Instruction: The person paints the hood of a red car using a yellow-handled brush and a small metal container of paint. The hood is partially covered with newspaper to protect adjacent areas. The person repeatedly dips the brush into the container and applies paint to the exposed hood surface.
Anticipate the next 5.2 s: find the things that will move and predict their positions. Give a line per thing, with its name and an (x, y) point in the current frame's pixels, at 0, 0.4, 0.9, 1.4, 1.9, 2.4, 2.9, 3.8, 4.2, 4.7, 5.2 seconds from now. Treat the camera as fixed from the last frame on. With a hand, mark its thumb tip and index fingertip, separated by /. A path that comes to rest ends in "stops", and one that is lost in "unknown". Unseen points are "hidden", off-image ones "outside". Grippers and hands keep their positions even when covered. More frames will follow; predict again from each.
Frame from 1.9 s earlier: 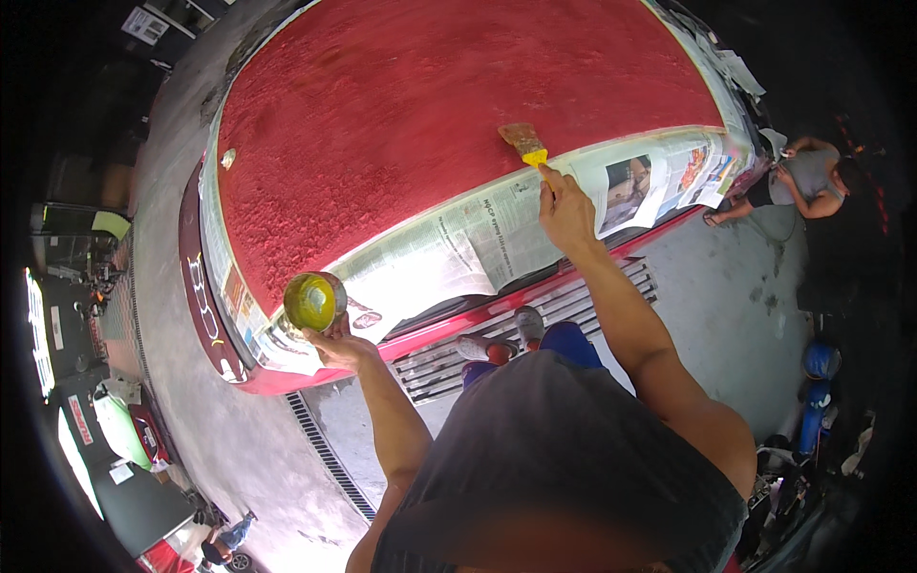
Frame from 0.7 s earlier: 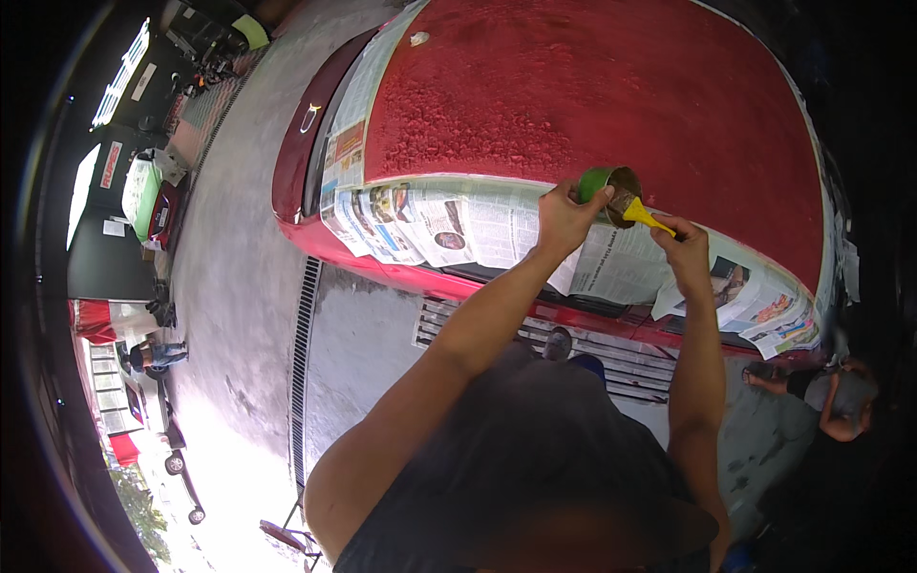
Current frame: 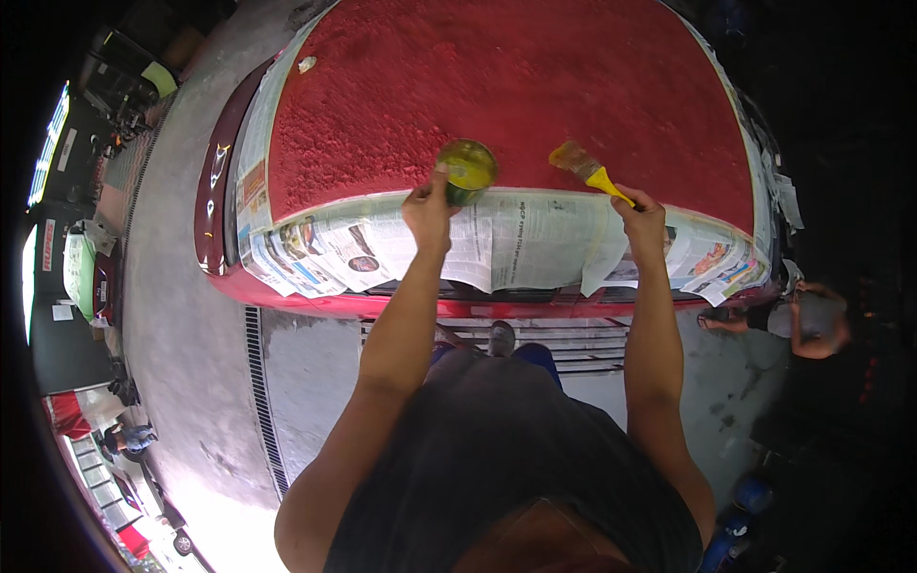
yellow-handled paintbrush: (596, 176) (598, 186) (582, 193) (504, 190) (497, 184) (618, 197) (682, 215) (659, 191) (668, 208) (660, 202) (696, 210)
small green metal can: (466, 170) (412, 197) (397, 211) (388, 211) (358, 222) (346, 229) (342, 233) (366, 213) (359, 214) (428, 218) (469, 220)
left hand: (440, 168)/(445, 186) (386, 200)/(397, 215) (367, 218)/(380, 232) (357, 219)/(373, 231) (329, 233)/(347, 239) (315, 241)/(331, 243) (310, 241)/(324, 242) (330, 223)/(347, 224) (325, 223)/(341, 225) (398, 232)/(403, 232) (444, 234)/(437, 233)
right hand: (615, 198)/(616, 186) (611, 206)/(616, 193) (598, 213)/(605, 199) (517, 215)/(521, 201) (508, 208)/(511, 194) (617, 217)/(623, 208) (682, 229)/(687, 226) (658, 217)/(668, 202) (670, 233)/(673, 222) (657, 239)/(656, 217) (692, 244)/(692, 222)

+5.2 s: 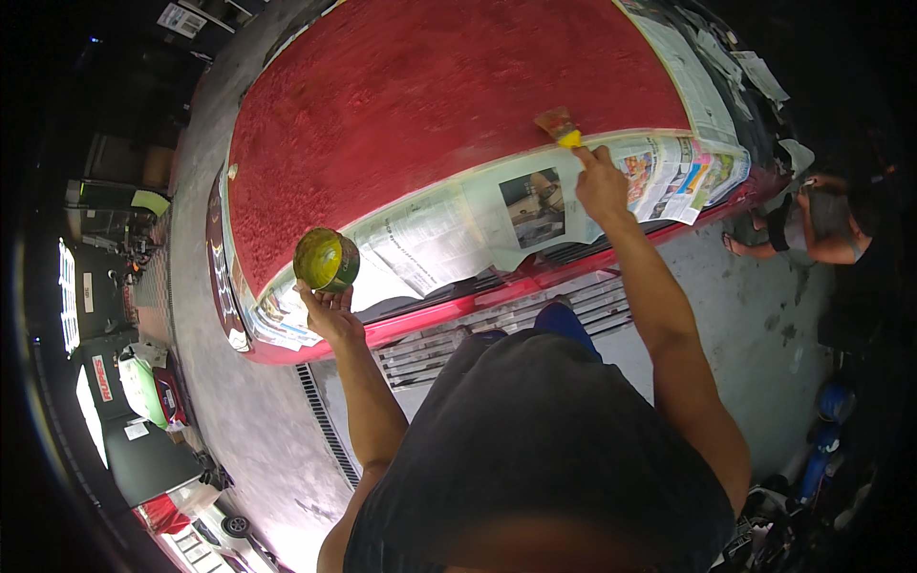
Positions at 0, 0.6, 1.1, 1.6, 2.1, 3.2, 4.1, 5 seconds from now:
yellow-handled paintbrush: (569, 138) (626, 143) (636, 130) (552, 149) (532, 161) (596, 109) (650, 128) (595, 131)
small green metal can: (327, 261) (336, 247) (351, 224) (467, 161) (500, 160) (425, 179) (403, 197) (392, 199)
left hand: (296, 284)/(317, 278) (304, 270)/(321, 263) (319, 246)/(332, 242) (436, 164)/(443, 176) (482, 155)/(477, 167) (391, 186)/(409, 197) (369, 210)/(387, 213) (357, 213)/(374, 214)
right hand: (580, 176)/(571, 152) (622, 169)/(625, 153) (643, 147)/(644, 143) (590, 163)/(582, 146) (563, 175)/(555, 158) (596, 124)/(603, 118) (661, 134)/(657, 147) (598, 144)/(603, 136)

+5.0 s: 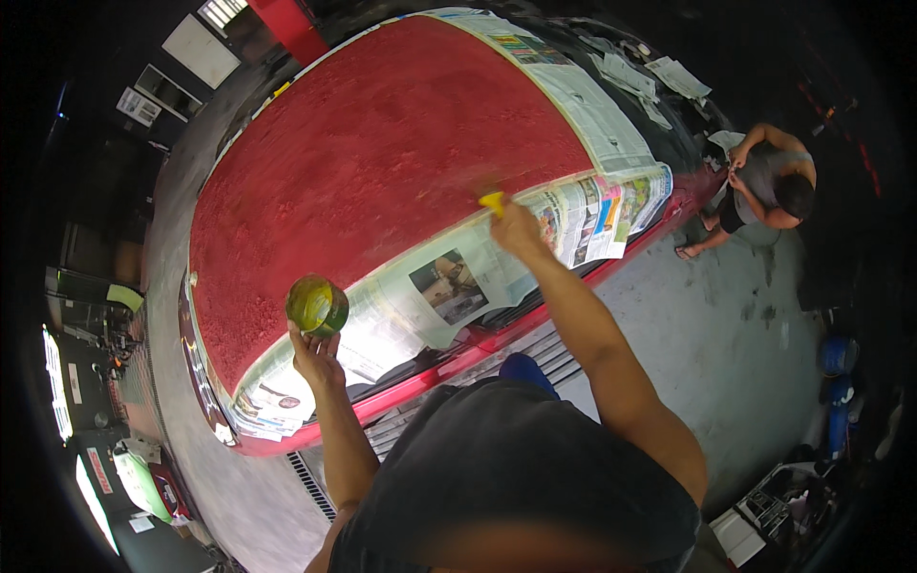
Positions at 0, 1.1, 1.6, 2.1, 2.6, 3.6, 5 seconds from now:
yellow-handled paintbrush: (491, 201) (396, 241) (436, 255) (460, 228) (492, 138) (512, 46) (517, 51)
small green metal can: (317, 307) (376, 249) (398, 251) (406, 235) (411, 205) (379, 262) (381, 269)
left hand: (287, 325)/(307, 320) (356, 249)/(360, 255) (382, 248)/(384, 257) (382, 235)/(398, 244) (394, 221)/(407, 223) (375, 280)/(370, 276) (381, 285)/(370, 283)
right hand: (496, 214)/(502, 203) (423, 248)/(419, 232) (455, 271)/(454, 262) (483, 249)/(482, 240) (516, 151)/(511, 147) (523, 49)/(522, 42) (534, 48)/(526, 44)

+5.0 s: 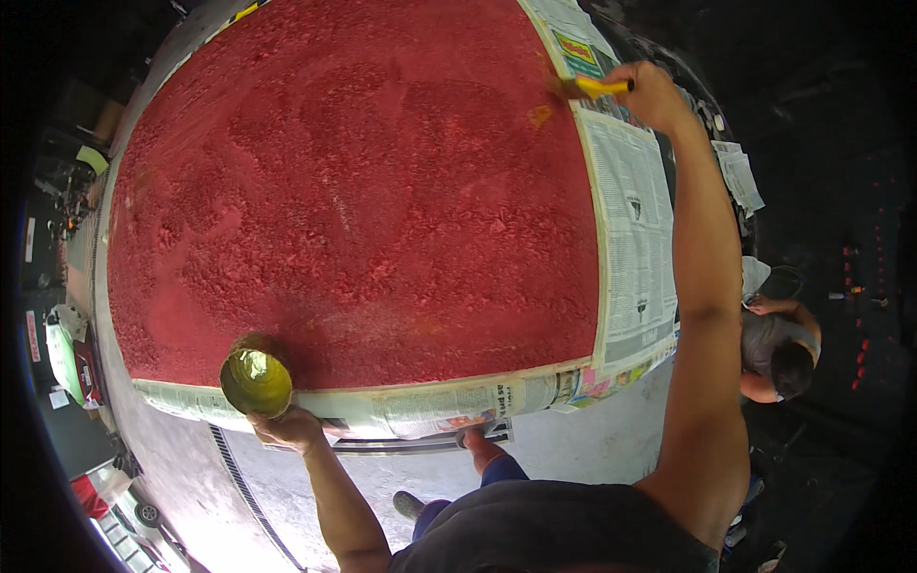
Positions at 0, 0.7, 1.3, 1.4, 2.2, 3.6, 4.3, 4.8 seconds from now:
yellow-handled paintbrush: (587, 87) (581, 56) (580, 53) (577, 48) (566, 100) (585, 101) (567, 57) (585, 101)
right hand: (617, 99)/(607, 83) (605, 72)/(597, 54) (597, 71)/(589, 56) (593, 67)/(586, 52) (602, 117)/(591, 101) (611, 92)/(607, 92) (588, 60)/(587, 62) (608, 92)/(606, 95)

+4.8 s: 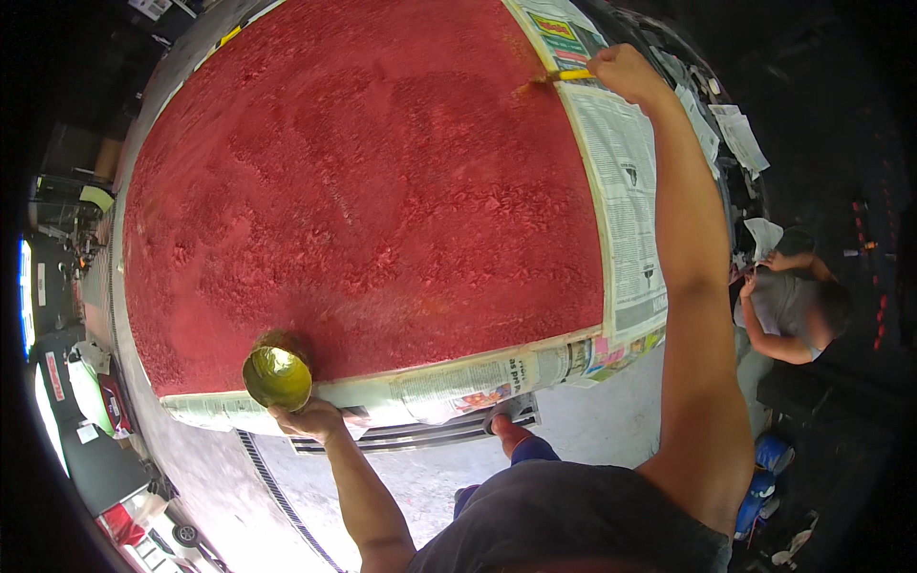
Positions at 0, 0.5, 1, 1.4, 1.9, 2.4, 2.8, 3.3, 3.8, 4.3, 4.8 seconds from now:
yellow-handled paintbrush: (565, 74) (565, 69) (560, 67) (544, 62) (548, 28) (574, 32) (549, 55) (532, 49) (548, 71) (538, 109) (639, 15)
right hand: (585, 63)/(585, 66) (587, 64)/(586, 66) (572, 58)/(578, 59) (563, 56)/(569, 61) (566, 49)/(559, 29) (599, 47)/(592, 36) (575, 67)/(562, 47) (559, 67)/(548, 45) (576, 95)/(562, 71) (575, 130)/(561, 108) (657, 85)/(658, 51)

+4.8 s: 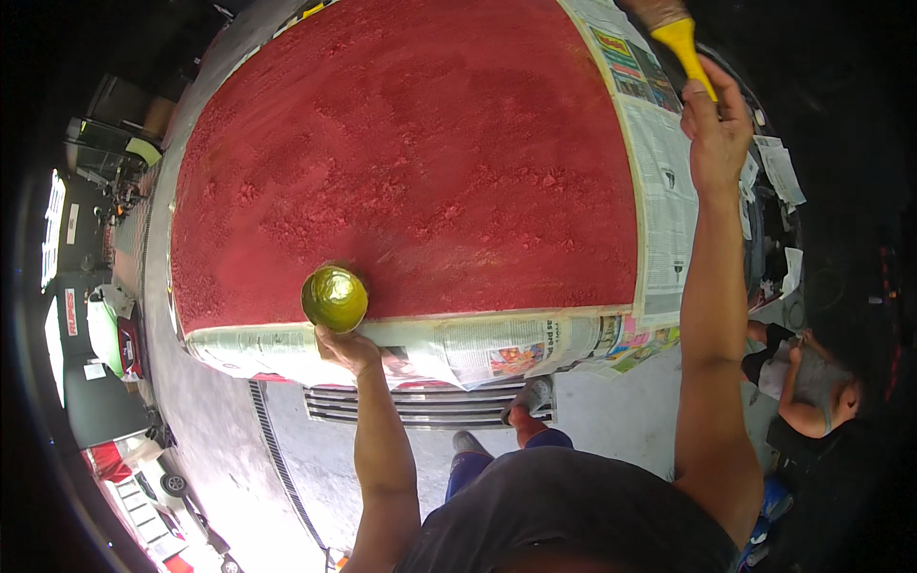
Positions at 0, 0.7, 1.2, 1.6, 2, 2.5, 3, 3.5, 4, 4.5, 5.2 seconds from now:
yellow-handled paintbrush: (675, 36) (478, 46) (462, 77) (535, 80) (480, 246) (464, 316) (497, 292) (494, 71) (474, 43) (460, 39) (466, 70)
small green metal can: (334, 298) (341, 298) (370, 282) (362, 271) (360, 276) (404, 307) (395, 276) (338, 284) (339, 299) stops
left hand: (313, 333)/(329, 316) (317, 331)/(340, 320) (359, 307)/(358, 299) (351, 297)/(352, 285) (337, 299)/(349, 292) (413, 322)/(379, 301) (373, 294)/(375, 290) (320, 309)/(327, 299) (321, 329)/(323, 310) stops
right hand: (687, 91)/(689, 65) (493, 56)/(492, 49) (472, 76)/(458, 72) (563, 94)/(553, 92) (524, 287)/(522, 265) (496, 322)/(498, 326) (540, 314)/(528, 311) (529, 81)/(526, 87) (487, 52)/(492, 44) (484, 44)/(478, 28) (484, 87)/(485, 69)

